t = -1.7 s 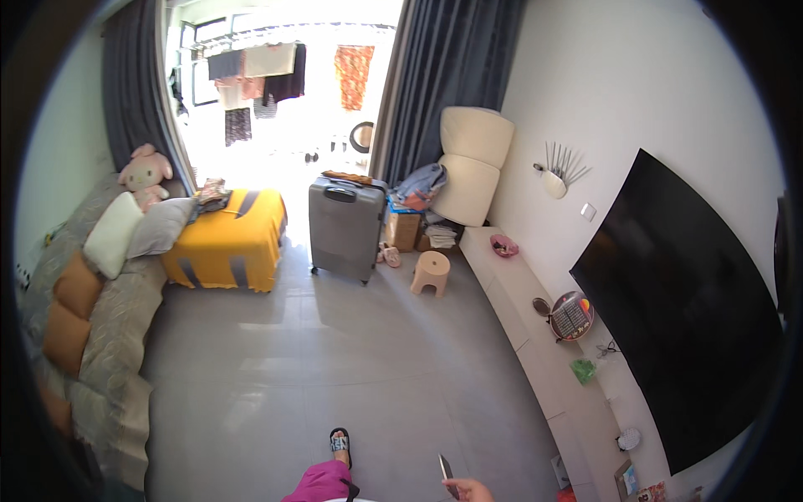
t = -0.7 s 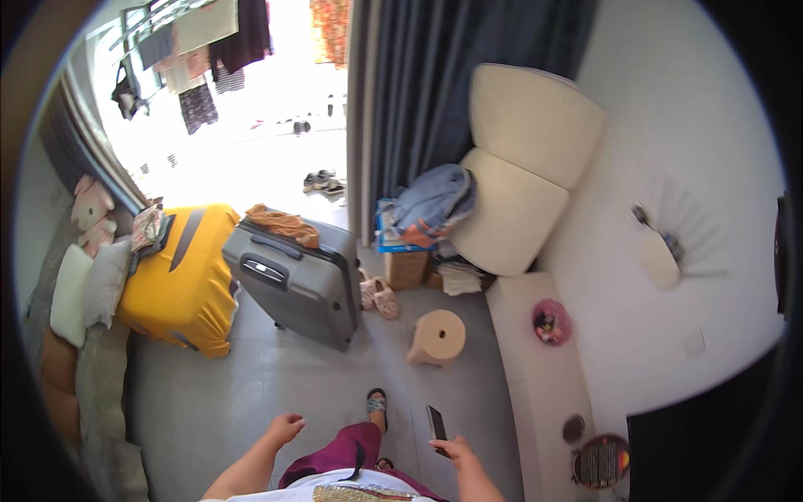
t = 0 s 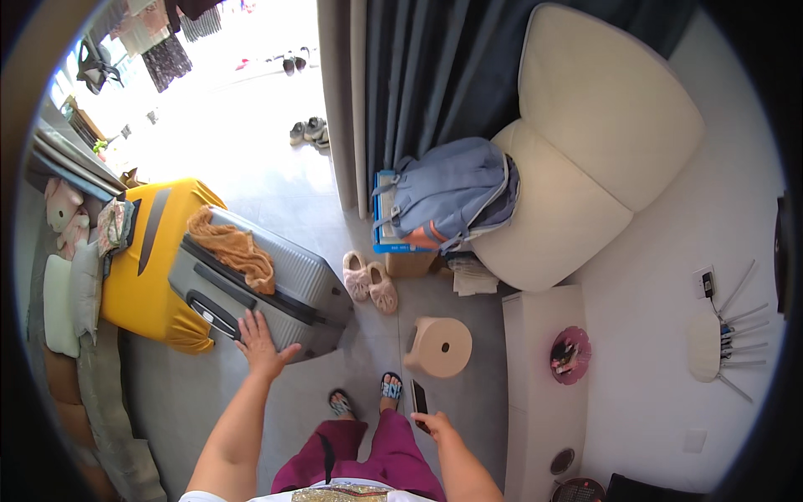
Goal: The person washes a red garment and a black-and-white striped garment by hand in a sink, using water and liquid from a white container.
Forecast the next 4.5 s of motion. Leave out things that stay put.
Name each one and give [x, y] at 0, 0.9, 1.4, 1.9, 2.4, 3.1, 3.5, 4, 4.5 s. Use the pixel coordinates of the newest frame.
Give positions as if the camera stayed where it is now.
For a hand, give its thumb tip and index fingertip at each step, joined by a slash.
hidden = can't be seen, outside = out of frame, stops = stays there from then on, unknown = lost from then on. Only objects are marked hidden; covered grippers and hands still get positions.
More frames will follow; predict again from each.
black smartphone: [420, 403] [439, 347] [440, 343] [440, 343] [440, 343] [440, 343] [440, 343] hidden hidden
gray hard-shell suitcase: [257, 289] [249, 282] [254, 284] [266, 256] [264, 253] [297, 268] [303, 276] [301, 269] [296, 268]
left hand: [291, 349]/[249, 313] [263, 327]/[230, 290] [284, 330]/[250, 290] [262, 339]/[237, 293] [214, 338]/[212, 293] [197, 234]/[211, 212] [191, 211]/[212, 206] [225, 121]/[233, 121] [249, 128]/[250, 132]
right hand: [412, 414]/[427, 415] [421, 358]/[450, 368] [419, 364]/[444, 365] [286, 303]/[322, 292] [228, 269]/[241, 237] [257, 228]/[264, 202] [264, 233]/[271, 220] [242, 174]/[250, 170] [243, 129]/[263, 128]

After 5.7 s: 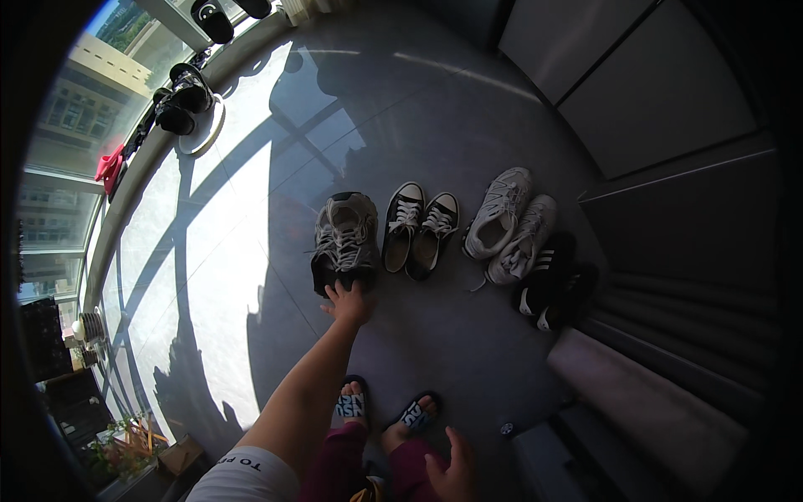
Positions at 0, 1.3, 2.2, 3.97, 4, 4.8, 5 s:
gray running sneaker: [326, 248] [330, 412] [383, 460] [482, 391] [486, 397] hidden hidden
gray running sneaker: [354, 236] [402, 360] [421, 484] [528, 419] [536, 424] hidden hidden
left hand: [372, 298]/[355, 277] [340, 463]/[344, 456] outside/[387, 482] [177, 361]/[190, 193] [158, 345]/[186, 145] unknown
right hand: [426, 454]/[448, 425] [383, 428]/[391, 413] outside/[382, 480] [499, 420]/[502, 410] [506, 414]/[508, 405] unknown

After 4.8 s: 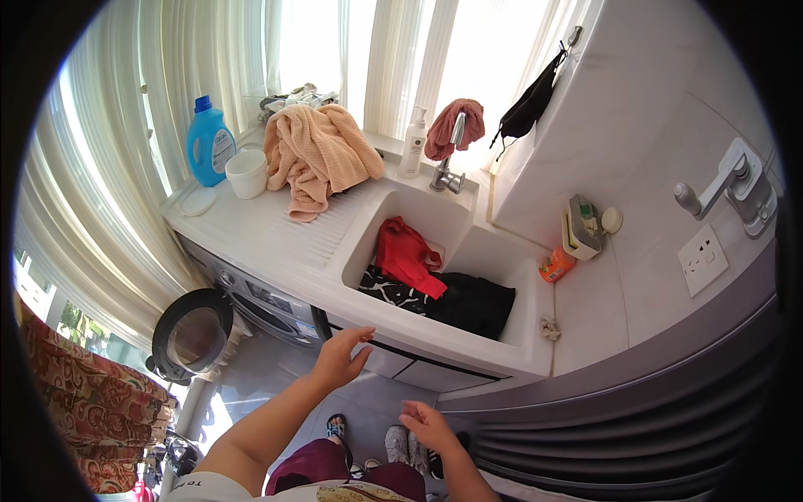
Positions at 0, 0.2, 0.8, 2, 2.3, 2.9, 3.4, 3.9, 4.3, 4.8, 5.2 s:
red garment: [405, 255] [405, 255] [405, 255] [421, 241] [405, 232] [402, 257] [410, 254] [411, 266] [408, 257] [405, 267] [412, 260]
left hand: [371, 353]/[373, 332] [384, 295]/[383, 273] [385, 304]/[376, 281] [414, 268]/[418, 253] [387, 211]/[409, 220] [397, 237]/[407, 246] [403, 231]/[387, 226] [400, 252]/[395, 241] [390, 222]/[412, 232] [402, 233]/[411, 244] [399, 234]/[389, 232]
right hand: [403, 419]/[404, 406] [407, 360]/[408, 342] [453, 179]/[459, 182] [422, 248]/[420, 248] [394, 249]/[402, 248] [406, 242]/[413, 247] [423, 243]/[435, 234] [409, 267]/[415, 253] [411, 253]/[426, 239] [411, 252]/[417, 248] [427, 254]/[435, 240]

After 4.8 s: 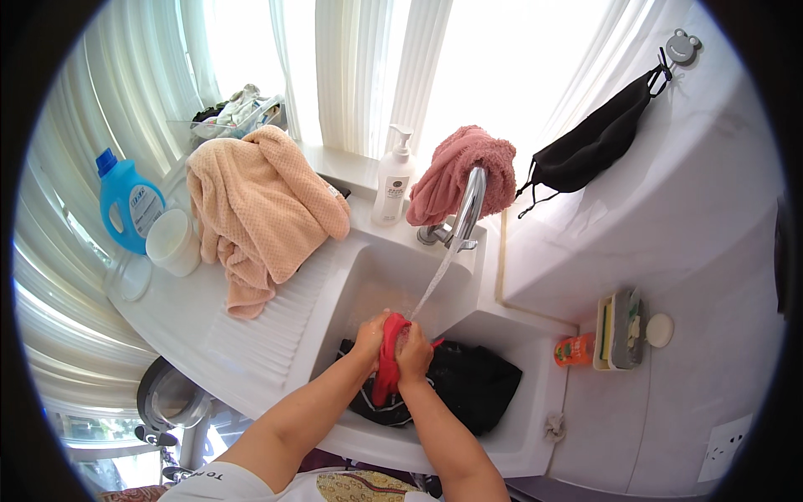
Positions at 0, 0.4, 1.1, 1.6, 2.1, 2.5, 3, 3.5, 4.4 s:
red garment: [390, 351] [400, 327] [401, 321] [394, 335] [377, 341] [385, 351] [402, 336] [399, 322] [379, 358]
left hand: [384, 306]/[397, 319] [382, 296]/[369, 287] [393, 303]/[373, 288] [399, 322]/[403, 310] [360, 311]/[378, 326] [381, 321]/[386, 335] [384, 305]/[366, 298] [388, 319]/[379, 296] [365, 321]/[376, 325]
right hand: [397, 332]/[405, 324] [417, 318]/[428, 299] [410, 314]/[423, 302] [423, 302]/[413, 305] [362, 343]/[379, 342] [382, 338]/[386, 347] [439, 319]/[449, 323] [389, 328]/[399, 305] [380, 344]/[395, 327]

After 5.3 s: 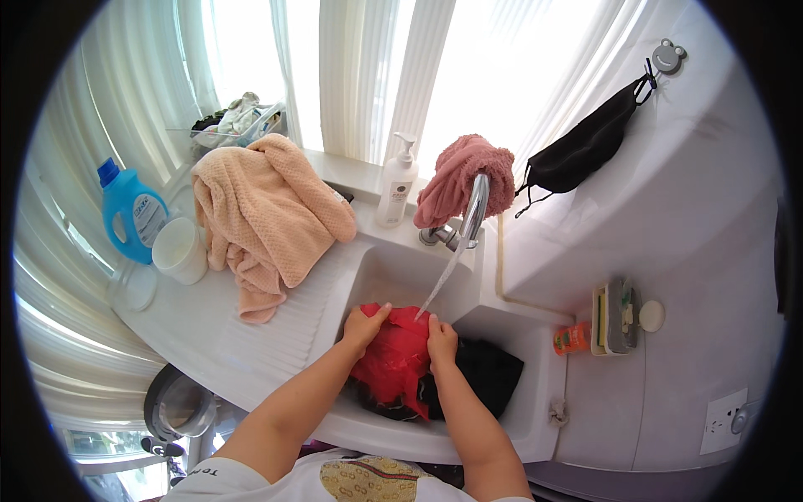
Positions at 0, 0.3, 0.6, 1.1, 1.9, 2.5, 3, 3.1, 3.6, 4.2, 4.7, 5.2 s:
red garment: [394, 353] [407, 325] [405, 323] [391, 348] [389, 361] [387, 358] [399, 340] [402, 336] [388, 329] stops
white plastic tub: [179, 250] [179, 250] [179, 250] [179, 250] [179, 250] [179, 250] [179, 250] [179, 250] [179, 250] [179, 250] [187, 252] [333, 331]
left hand: [389, 306]/[378, 312] [399, 330]/[389, 308] [396, 325]/[388, 303] [387, 324]/[393, 322] [375, 317]/[390, 322] [375, 312]/[368, 312] [389, 313]/[377, 301] [394, 316]/[379, 301] [250, 283]/[240, 287] [253, 270]/[259, 264] [196, 291]/[194, 282] [310, 370]/[318, 365]
right hand: [426, 317]/[424, 325] [396, 335]/[413, 317] [398, 331]/[409, 317] [412, 329]/[411, 322] [373, 338]/[390, 331] [425, 319]/[444, 300] [449, 256]/[465, 240] [444, 269]/[460, 254] [317, 303]/[342, 261] [299, 259]/[322, 228] [249, 296]/[248, 277] [333, 354]/[333, 348]

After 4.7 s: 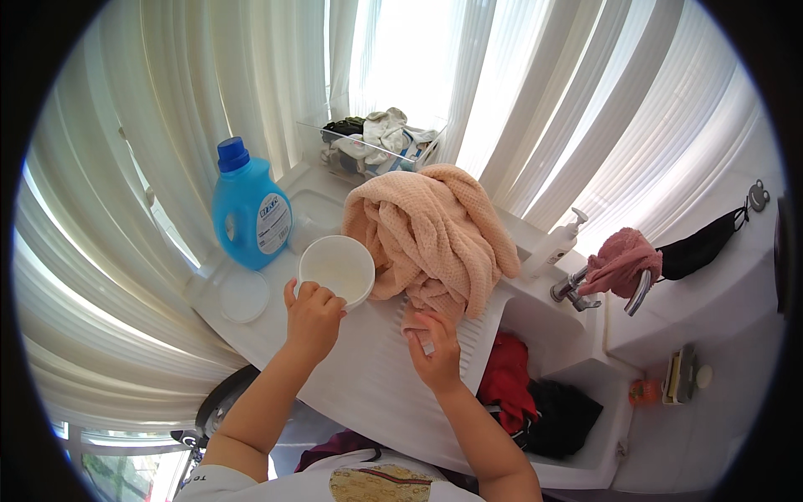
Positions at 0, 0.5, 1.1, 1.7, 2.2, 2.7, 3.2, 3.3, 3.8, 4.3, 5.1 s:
red garment: [507, 378] [507, 378] [507, 378] [507, 378] [506, 364] [514, 355] [512, 352] [519, 350] [512, 352] [511, 351] [537, 356]
white plastic tub: [336, 272] [502, 375] [505, 383] [334, 321] [343, 288] stops
left hand: [343, 317]/[345, 308] [475, 408]/[481, 404] [478, 412]/[490, 408] [339, 354]/[341, 341] [434, 349]/[437, 325] [502, 359]/[491, 341] [494, 347]/[491, 338] [513, 346]/[511, 334] [501, 368]/[500, 351] [500, 333]/[481, 334] [524, 349]/[518, 351]
right hand: [418, 333]/[425, 316] [472, 391]/[471, 385] [485, 387]/[479, 381] [535, 366]/[532, 359] [502, 378]/[507, 360] [503, 366]/[508, 351] [508, 352]/[512, 350] [509, 348]/[501, 344] [501, 365]/[510, 351] [510, 350]/[520, 350] [529, 349]/[526, 352]

